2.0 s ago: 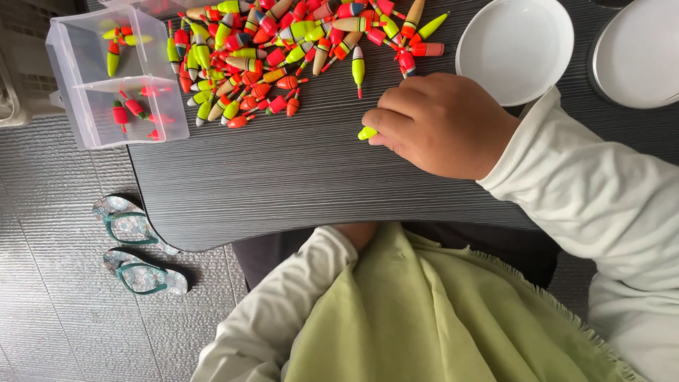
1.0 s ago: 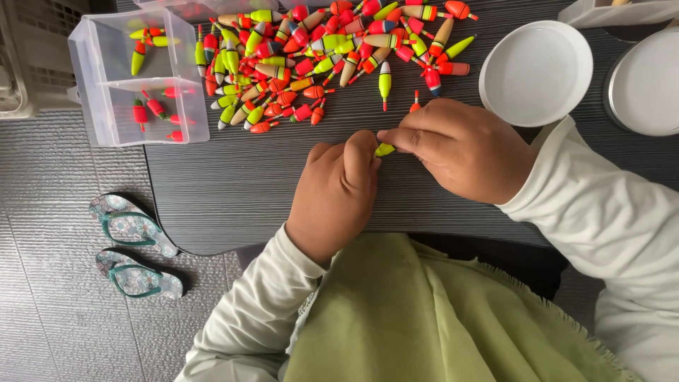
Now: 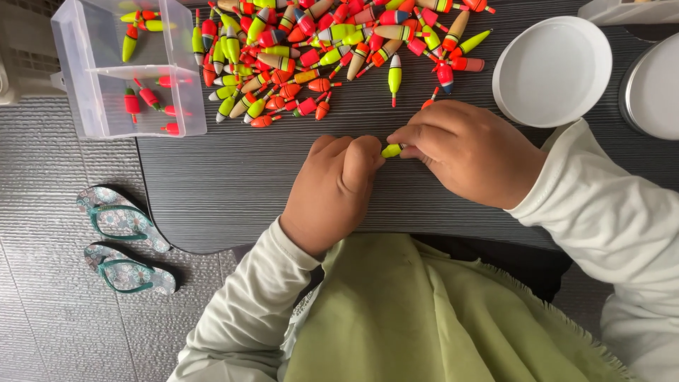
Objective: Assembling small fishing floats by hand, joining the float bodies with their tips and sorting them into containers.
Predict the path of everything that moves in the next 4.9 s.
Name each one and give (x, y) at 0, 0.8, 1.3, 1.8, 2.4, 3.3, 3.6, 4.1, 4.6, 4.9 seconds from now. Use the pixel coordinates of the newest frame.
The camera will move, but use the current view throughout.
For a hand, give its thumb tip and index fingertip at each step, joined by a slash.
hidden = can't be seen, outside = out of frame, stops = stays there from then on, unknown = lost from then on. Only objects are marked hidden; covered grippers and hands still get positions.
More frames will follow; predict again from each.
yellow float with white end: (393, 151) (405, 143) (393, 145) outside stops
small orange float: (429, 103) (429, 103) (429, 103) (429, 103) (395, 143) (401, 144) (406, 119) (375, 110) (372, 101) (453, 34)
left hand: (357, 160)/(371, 160) (369, 155)/(377, 154) (380, 149)/(381, 151) (397, 146)/(395, 132) (398, 148)/(383, 144) (395, 144)/(398, 138) (403, 125)/(405, 118) (391, 115)/(387, 104) (385, 102)/(385, 97) (377, 96)/(382, 102)
right hand: (406, 144)/(394, 140) (400, 159)/(407, 123) (398, 151)/(409, 131) outside (408, 127)/(411, 131) (418, 142)/(412, 141) (427, 123)/(421, 121) (408, 111)/(402, 107) (402, 103)/(395, 98) (490, 43)/(486, 48)

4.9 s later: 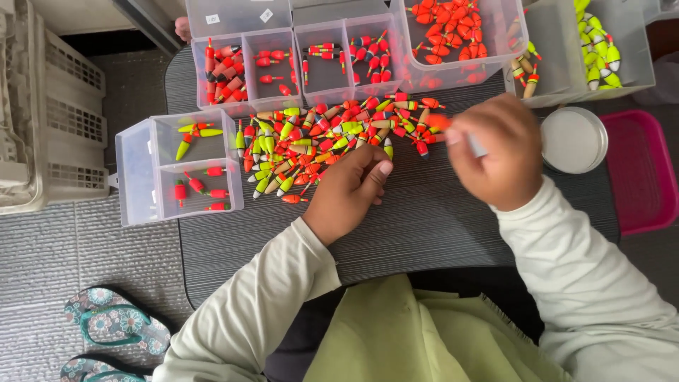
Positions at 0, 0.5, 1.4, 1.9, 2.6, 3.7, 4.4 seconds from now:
yellow and white float with red tip: (388, 150) (388, 150) (388, 169) stops
right hand: (457, 125)/(454, 128) (409, 165)/(417, 147) (405, 166)/(403, 160) (406, 157)/(400, 157) (405, 157)/(405, 165) stops

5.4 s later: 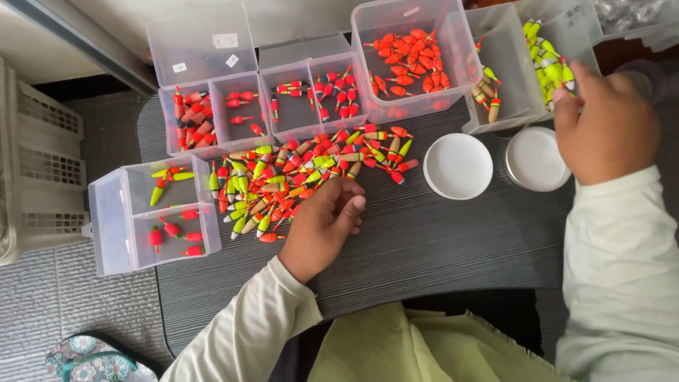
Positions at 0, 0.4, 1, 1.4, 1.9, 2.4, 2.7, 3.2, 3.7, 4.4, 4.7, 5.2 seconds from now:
tan float with striped orange top: (352, 157) (352, 157) (370, 202) (366, 199) (357, 202) (357, 199) (355, 202) (354, 199) (362, 201) stops
left hand: (361, 203)/(362, 202) (357, 204)/(359, 208) (353, 199)/(357, 215) (354, 198)/(362, 197) (360, 205)/(362, 200) (362, 204)/(365, 200) (362, 208)/(366, 201) (359, 206)/(358, 198) (352, 198)/(360, 207) (358, 202)/(361, 198) (349, 195)/(360, 202) (352, 195)/(360, 201)
right hand: (561, 100)/(570, 75) (364, 173)/(370, 161) (375, 206)/(379, 197) (382, 200)/(376, 196) (378, 202)/(376, 211) (506, 76)/(497, 63) (496, 75)/(498, 79) (432, 182)/(427, 167) (382, 205)/(376, 197) (377, 196)/(375, 209) stops

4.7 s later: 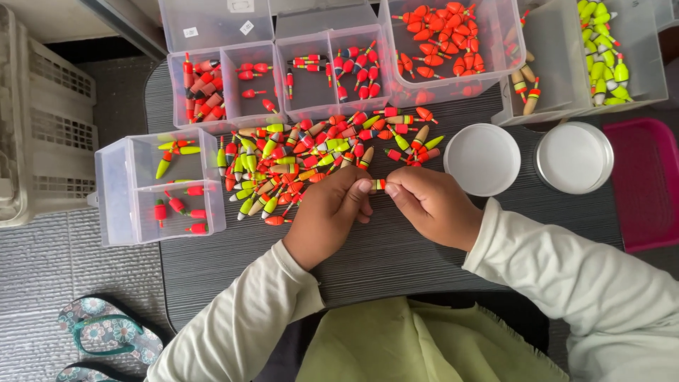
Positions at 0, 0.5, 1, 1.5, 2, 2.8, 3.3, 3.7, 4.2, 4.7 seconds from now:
tan float with striped orange top: (375, 185) (373, 187) (374, 182) (455, 137) hidden hidden hidden hidden hidden hidden
red float with dark blue end: (417, 169) (417, 169) (417, 169) (417, 169) (417, 169) (375, 180) (370, 176) (373, 179) stops
left hand: (362, 181)/(373, 189) (365, 182)/(374, 188) (363, 180)/(373, 185) (370, 185)/(372, 173) (372, 189)/(376, 184) (357, 176)/(369, 187) (367, 183)/(372, 173) (364, 182)/(371, 182) stops
right hand: (393, 183)/(390, 197) (391, 186)/(389, 199) (391, 185)/(386, 193) (492, 148)/(482, 153) (450, 185)/(449, 172) (375, 187)/(376, 177) (385, 181)/(381, 178) stops

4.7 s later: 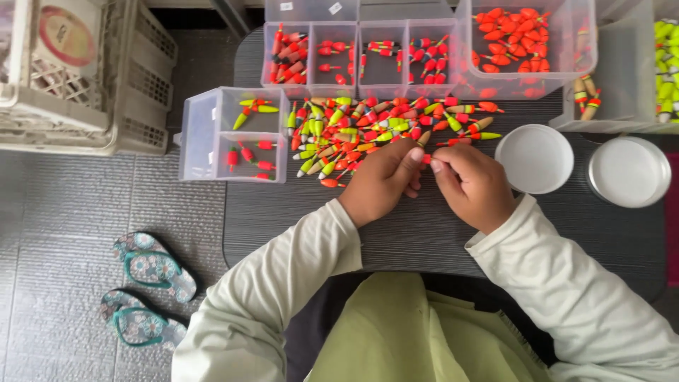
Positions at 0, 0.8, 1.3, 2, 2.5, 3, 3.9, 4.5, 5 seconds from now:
orange oval float: (330, 183) (330, 183) (330, 183) (330, 183) (386, 193) (407, 206) (405, 201) (405, 203) (410, 199)
left hand: (416, 152)/(424, 161) (420, 156)/(425, 164) (419, 158)/(425, 160) (300, 189)/(282, 167) (395, 201)/(388, 192) (419, 208)/(407, 203) (414, 204)/(404, 201) stops
right hand: (437, 162)/(431, 161) (440, 162)/(431, 161) (443, 158)/(431, 161) (439, 154)/(433, 155) (419, 185)/(422, 181) (421, 193)/(422, 202) (421, 190)/(422, 201) (419, 190)/(420, 201) (423, 187)/(421, 198)

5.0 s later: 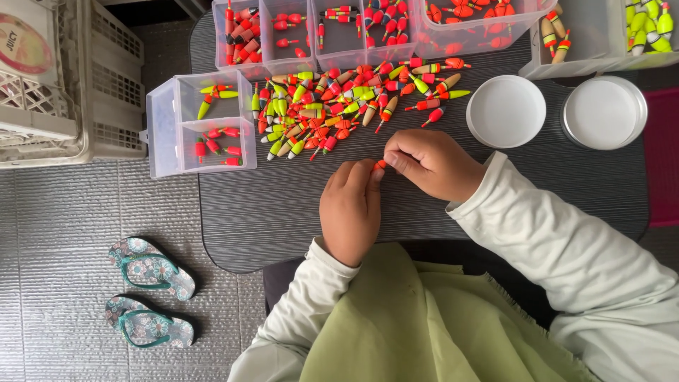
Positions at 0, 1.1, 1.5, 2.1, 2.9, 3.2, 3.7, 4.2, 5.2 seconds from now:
orange oval float: (380, 166) (380, 170) (387, 141) hidden hidden hidden hidden hidden hidden
small red-orange float: hidden hidden hidden hidden (350, 151) (360, 160) (363, 151) (353, 156) (351, 160)
left hand: (377, 170)/(375, 168) (378, 173)/(375, 169) (382, 172)/(363, 151) (380, 181)/(378, 186) (346, 164)/(342, 153) (352, 163)/(344, 150) (351, 165)/(345, 150) (344, 162)/(346, 162) (342, 164)/(346, 168)
right hand: (389, 150)/(390, 162) (390, 155)/(397, 171) (404, 133)/(403, 136) (352, 138)/(345, 121) (354, 145)/(360, 137) (359, 145)/(356, 140) (363, 156)/(359, 148) (358, 163)/(354, 152) (351, 155)/(358, 156)

